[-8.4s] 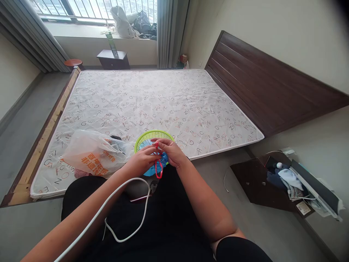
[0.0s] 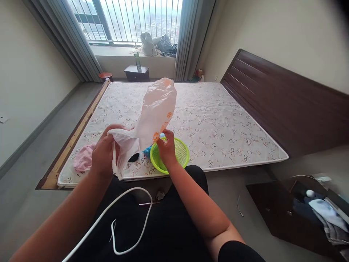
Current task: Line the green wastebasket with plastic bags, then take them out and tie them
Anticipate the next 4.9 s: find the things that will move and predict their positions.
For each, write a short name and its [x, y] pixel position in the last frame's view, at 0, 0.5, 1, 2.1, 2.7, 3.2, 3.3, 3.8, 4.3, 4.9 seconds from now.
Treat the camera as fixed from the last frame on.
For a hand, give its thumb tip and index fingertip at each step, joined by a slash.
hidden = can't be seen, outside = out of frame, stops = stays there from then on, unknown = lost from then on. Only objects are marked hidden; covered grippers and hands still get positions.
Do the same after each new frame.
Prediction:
green plastic wastebasket: [171, 155] [171, 155] [171, 155] [171, 155] [171, 155] [171, 155] [171, 155] [171, 155] [171, 155] [161, 162]
white plastic bag with orange print: [149, 122] [165, 154] [164, 161] [170, 159] [174, 152] [172, 148] [171, 148] [171, 158] [170, 152] [162, 168]
left hand: [126, 136]/[128, 134] [173, 156]/[176, 154] unknown
right hand: [155, 136]/[157, 129] [166, 164]/[165, 160] [185, 161]/[182, 155] [178, 162]/[176, 161] [184, 153]/[183, 150] [169, 149]/[169, 141] [171, 149]/[171, 138] [181, 169]/[184, 152] [186, 149]/[189, 144] [180, 151]/[180, 156]

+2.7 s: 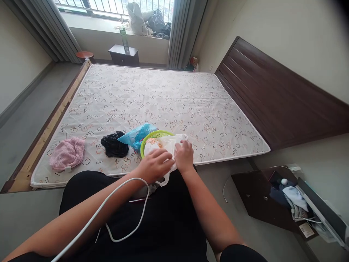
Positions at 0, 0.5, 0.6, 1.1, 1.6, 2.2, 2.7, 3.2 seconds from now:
green plastic wastebasket: [157, 145] [157, 145] [157, 145] [157, 145] [157, 145] [150, 165] [146, 170] [151, 164]
white plastic bag with orange print: [165, 150] [163, 145] [163, 145] [163, 155] [161, 148] [153, 166] [149, 169] [153, 163]
left hand: [170, 163]/[172, 163] [172, 161]/[174, 161] [164, 158]/[166, 156] [151, 162]/[148, 156] [148, 148]/[144, 145] [139, 155]/[136, 153] [138, 158]/[139, 148] [140, 155]/[142, 153]
right hand: [176, 150]/[175, 146] [160, 145]/[160, 136] [162, 145]/[163, 133] [173, 166]/[176, 148] [178, 145]/[181, 139] [172, 147]/[171, 152] [166, 144]/[166, 150] [169, 149]/[171, 152]

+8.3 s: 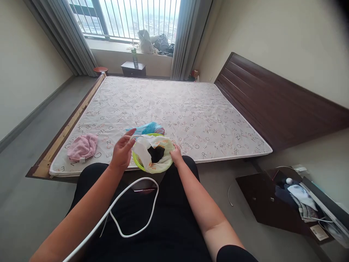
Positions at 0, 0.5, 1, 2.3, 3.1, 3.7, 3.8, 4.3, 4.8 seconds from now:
white plastic bag with orange print: [152, 151] [151, 150] [154, 144] [157, 155] [159, 152] [158, 153] stops
left hand: [135, 139]/[133, 143] [144, 150]/[124, 131] [138, 140]/[125, 134] [164, 148]/[157, 152] [165, 144]/[164, 145] [162, 145]/[160, 147] [161, 144]/[157, 144] [158, 141]/[157, 141] [155, 148]/[159, 149]
right hand: [169, 150]/[172, 142] [172, 146]/[174, 146] [184, 133]/[185, 128] [157, 143]/[157, 141] [158, 135]/[157, 134] [163, 136]/[163, 139] [165, 136]/[166, 139] [155, 149]/[153, 153] [155, 140]/[156, 146]

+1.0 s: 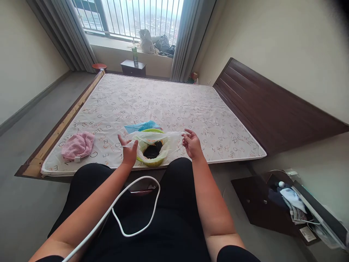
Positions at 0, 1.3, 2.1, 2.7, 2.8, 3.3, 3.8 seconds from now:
white plastic bag with orange print: [153, 145] [157, 156] [159, 153] [158, 154] [158, 153] [155, 153] [156, 153]
left hand: [137, 140]/[124, 134] [164, 149]/[157, 153] [165, 145]/[164, 146] [162, 146]/[159, 148] [161, 145]/[156, 145] [158, 142]/[157, 142] [155, 149]/[159, 150]
right hand: [184, 135]/[185, 130] [157, 143]/[157, 142] [159, 136]/[158, 135] [164, 137]/[163, 140] [165, 137]/[166, 140] [155, 150]/[153, 154] [155, 141]/[155, 147]

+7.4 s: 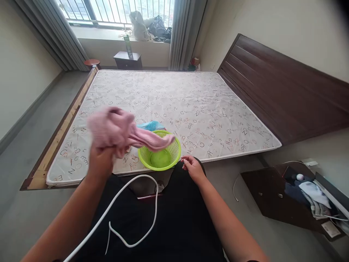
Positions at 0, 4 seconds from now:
blue plastic bag with red drawstring: [150, 127] [146, 138]
pink towel: [117, 131] [88, 159]
left hand: [128, 150]/[127, 146] [146, 148]/[145, 150]
right hand: [183, 160]/[181, 158] [193, 151]/[199, 147]

